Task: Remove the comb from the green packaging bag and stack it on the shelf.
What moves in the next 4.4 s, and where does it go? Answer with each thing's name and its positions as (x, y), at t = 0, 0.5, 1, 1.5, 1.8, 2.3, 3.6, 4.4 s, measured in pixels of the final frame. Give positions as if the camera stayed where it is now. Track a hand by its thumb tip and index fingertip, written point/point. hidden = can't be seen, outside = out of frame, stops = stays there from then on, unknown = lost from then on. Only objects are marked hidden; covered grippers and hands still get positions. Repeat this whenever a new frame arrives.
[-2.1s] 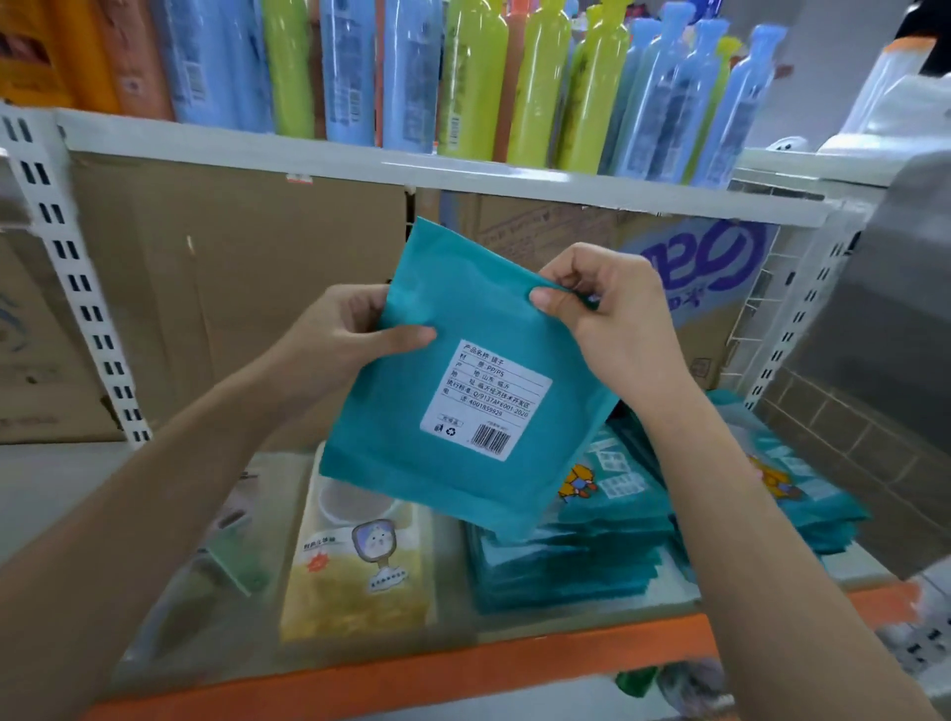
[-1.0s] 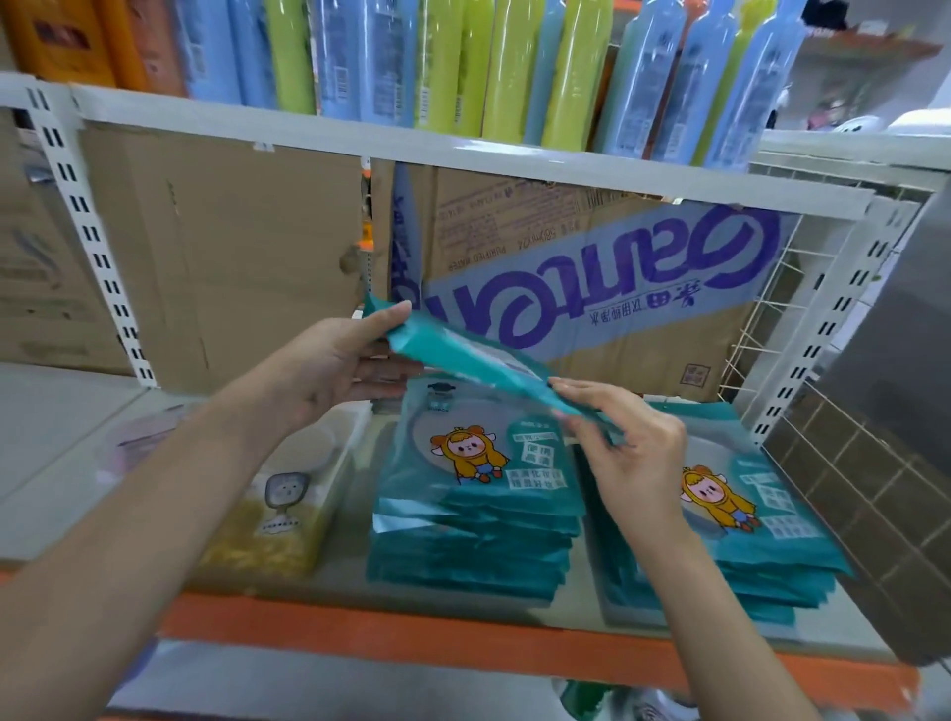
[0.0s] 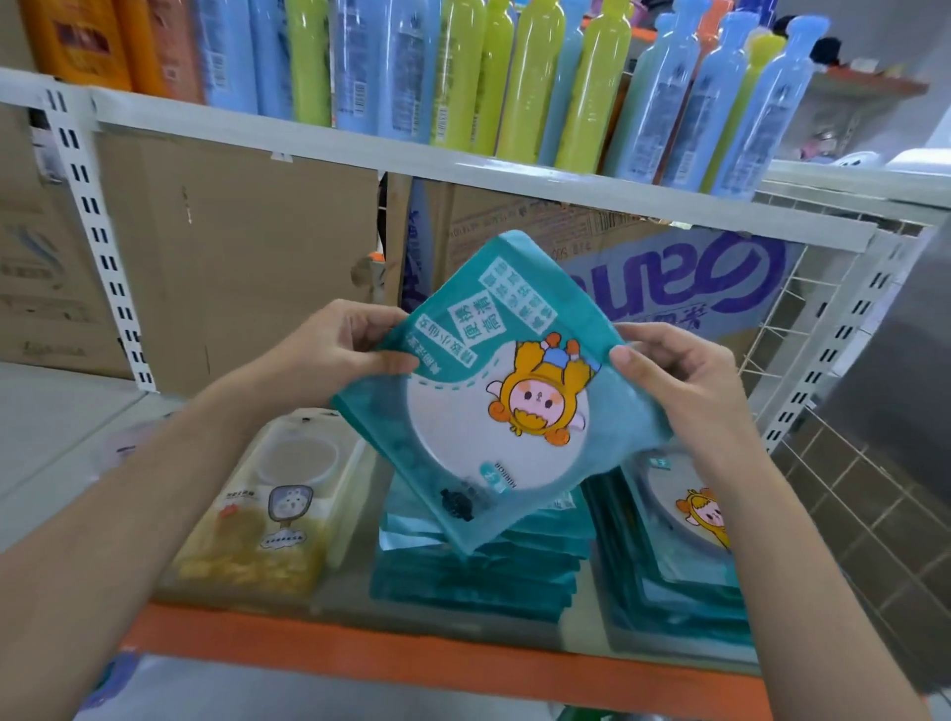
teal mirror bag with grey-rimmed mirror: (505, 389) (475, 456) (543, 364) (532, 373) (566, 394) (667, 480) (681, 504) (679, 502)
left hand: (421, 370)/(445, 347) (475, 382)/(497, 369) (464, 276)/(445, 218) (461, 353)/(473, 337) (500, 361)/(505, 341) (621, 433)/(607, 403) (659, 457)/(643, 432) (681, 466)/(656, 435)
right hand: (608, 352)/(602, 331) (550, 412)/(543, 403) (628, 380)/(618, 368) (615, 403)/(608, 387) (628, 429)/(637, 408) (747, 510)/(757, 479) (802, 507)/(789, 488) (804, 498)/(788, 483)

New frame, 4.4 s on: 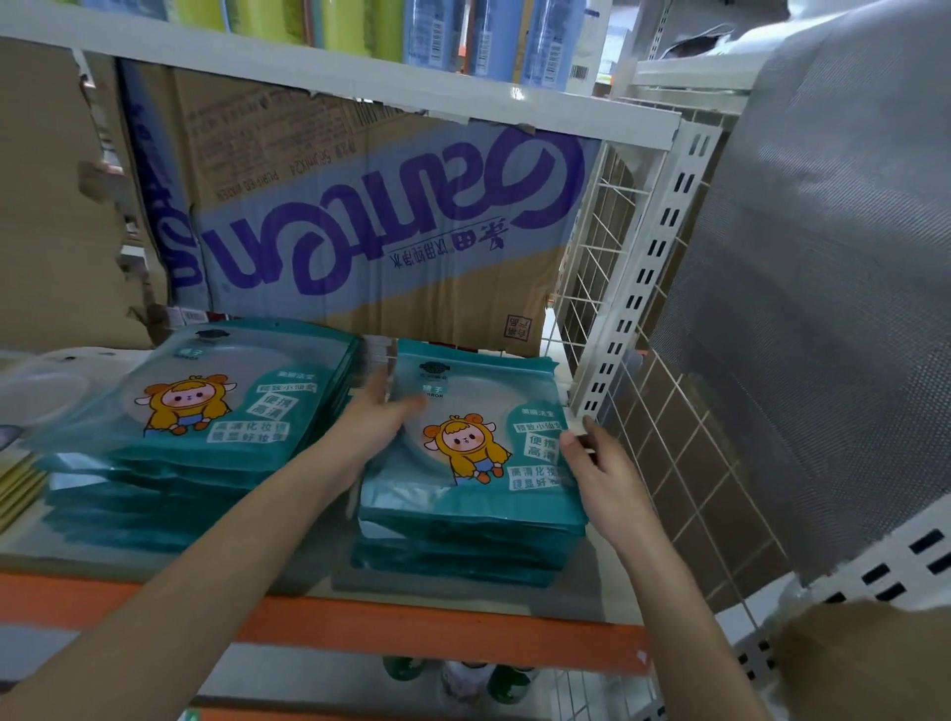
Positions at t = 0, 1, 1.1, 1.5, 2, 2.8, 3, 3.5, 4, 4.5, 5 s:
teal mirror bag with grey-rimmed mirror: (473, 439) (499, 409) stops
left hand: (431, 396)/(422, 363) (280, 339)/(261, 268) (199, 352)/(187, 275) outside outside outside outside outside outside outside outside
right hand: (558, 426)/(571, 414) (382, 387)/(433, 315) (293, 383)/(351, 303) outside outside outside outside outside outside outside outside

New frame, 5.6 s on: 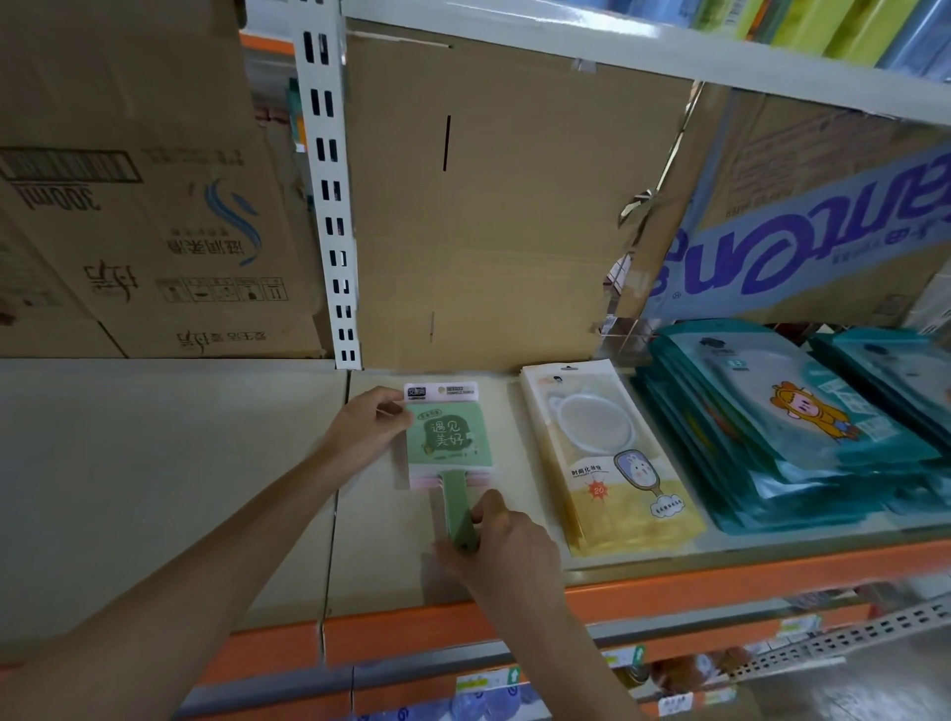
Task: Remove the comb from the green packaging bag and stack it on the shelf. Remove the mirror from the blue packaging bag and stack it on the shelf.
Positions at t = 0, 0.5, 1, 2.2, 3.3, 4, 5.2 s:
left hand: (412, 412)/(413, 398) (433, 436)/(413, 381) (434, 439)/(414, 385) (445, 476)/(430, 403) (461, 555)/(454, 515) (445, 494)/(399, 429) outside
right hand: (433, 527)/(470, 503) (442, 542)/(470, 511) (440, 545)/(471, 512) (443, 572)/(466, 528) (463, 555)/(465, 512) (478, 495)/(484, 443) outside

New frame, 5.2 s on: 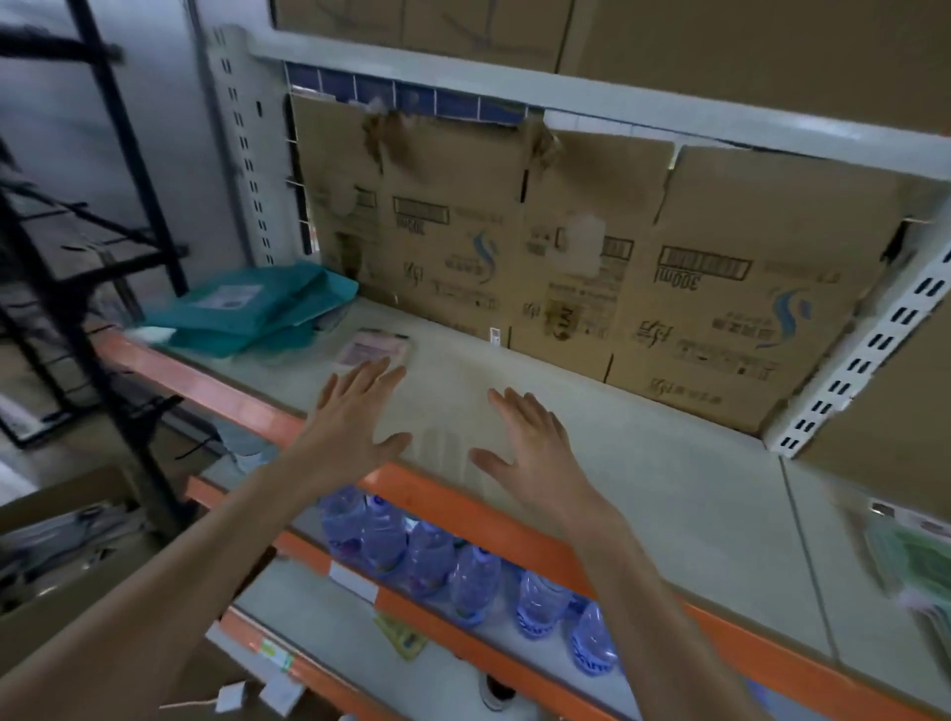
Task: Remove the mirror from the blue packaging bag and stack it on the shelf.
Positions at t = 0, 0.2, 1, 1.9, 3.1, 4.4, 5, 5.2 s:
teal mirror bag with white label: (235, 299) (235, 299) (221, 298) (180, 234) (446, 347) outside outside outside
teal mirror bag with orange-rimmed mirror: (315, 297) (315, 297) (304, 298) (255, 263) (686, 485) hidden hidden hidden
left hand: (413, 427)/(403, 356) (353, 378)/(346, 316) (271, 281)/(284, 255) (216, 189)/(202, 180) (524, 254)/(505, 241) outside outside outside
right hand: (468, 444)/(489, 380) (401, 393)/(423, 338) (331, 291)/(359, 281) (305, 212)/(308, 216) (831, 360)/(853, 393) unknown

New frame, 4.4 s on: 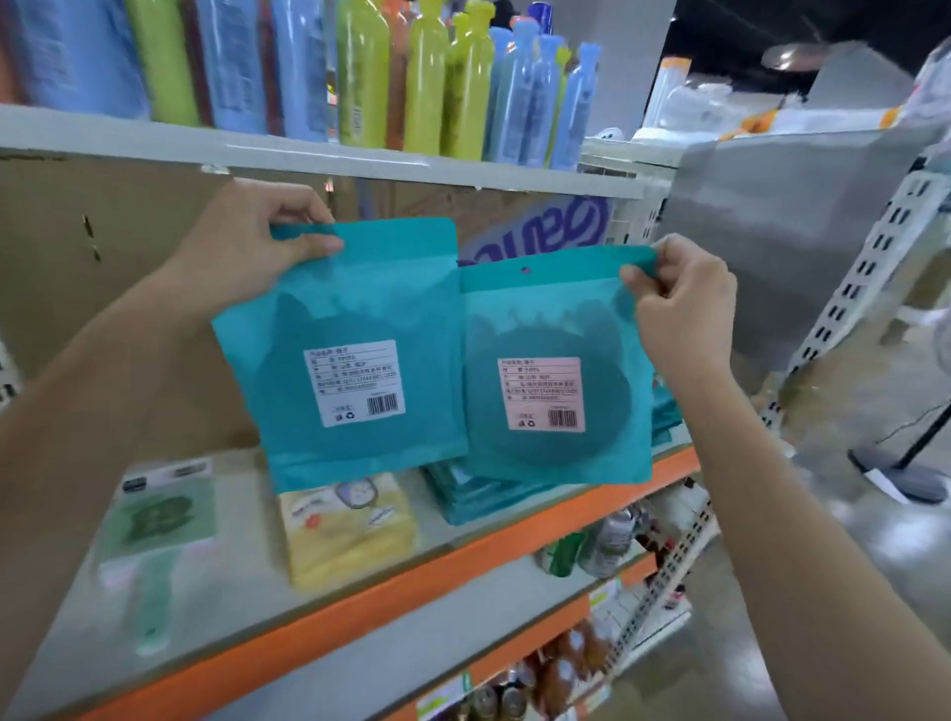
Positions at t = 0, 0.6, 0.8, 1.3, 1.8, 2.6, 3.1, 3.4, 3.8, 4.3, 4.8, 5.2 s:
teal mirror bag with white label: (354, 357) (503, 364) (472, 395) (503, 390) stops
teal mirror bag with orange-rimmed mirror: (553, 369) (688, 325) (678, 312) (657, 303) (633, 320) (620, 298) (660, 268) (649, 291) (624, 340) (620, 362) stops
left hand: (343, 245)/(339, 243) (502, 273)/(499, 274) (473, 315)/(474, 311) (584, 302)/(550, 300) (599, 292)/(596, 288) (598, 270)/(586, 284) (605, 303)/(575, 291) (599, 293)/(590, 284) (582, 313)/(568, 313) (581, 342)/(560, 339) (590, 342)/(565, 336) (590, 350)/(561, 342)
right hand: (628, 268)/(630, 279) (749, 251)/(750, 256) (732, 240)/(732, 248) (686, 232)/(692, 231) (669, 267)/(671, 230) (647, 331)/(647, 310) (697, 295)/(680, 289) (687, 312)/(673, 305) (673, 360)/(668, 340) (668, 374)/(664, 355) (672, 375)/(669, 356) (673, 368)/(660, 354)

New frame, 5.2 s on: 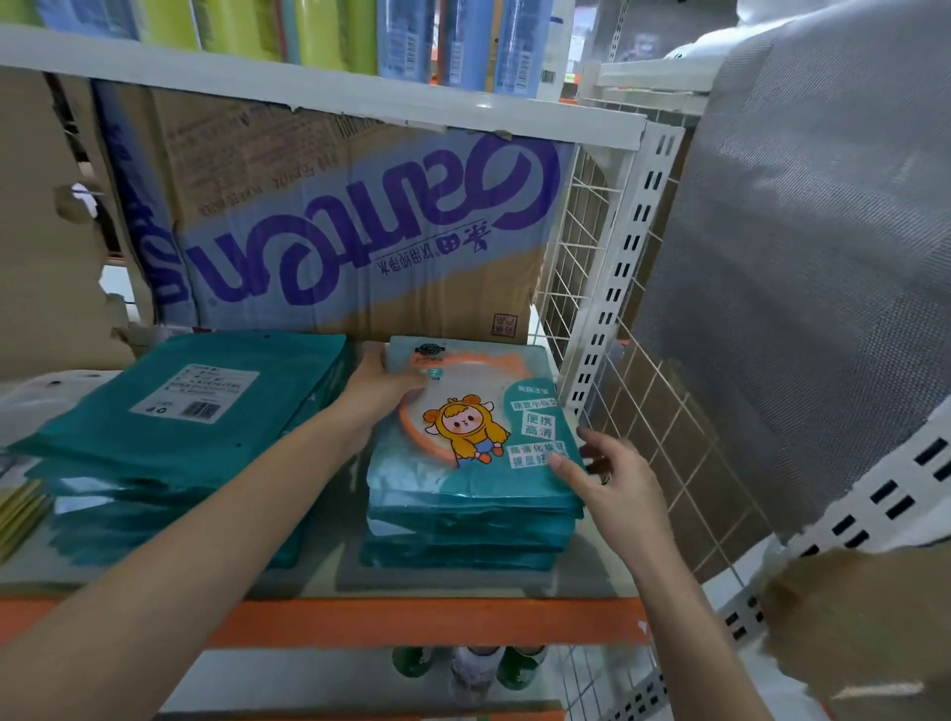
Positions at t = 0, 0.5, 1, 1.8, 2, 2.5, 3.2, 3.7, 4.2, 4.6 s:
teal mirror bag with white label: (190, 401) (190, 401) (190, 401) (166, 394) (135, 371) (167, 226) (121, 295) (106, 276) (174, 271) (231, 369)
teal mirror bag with orange-rimmed mirror: (473, 421) (470, 422) (432, 418) stops
left hand: (432, 380)/(414, 358) (425, 376)/(409, 352) (214, 339)/(197, 294) (55, 372)/(73, 317) (29, 357)/(58, 303) (49, 292)/(60, 193) (1, 256)/(1, 230) (29, 203)/(44, 141) outside/(56, 201) (142, 307)/(149, 278)
right hand: (543, 452)/(571, 420) (546, 442)/(570, 409) (317, 413)/(340, 357) (76, 455)/(113, 455) (72, 392)/(113, 419) (177, 146)/(177, 172) (143, 191)/(184, 147) (109, 242)/(128, 233) (233, 288)/(237, 282) (260, 364)/(273, 363)

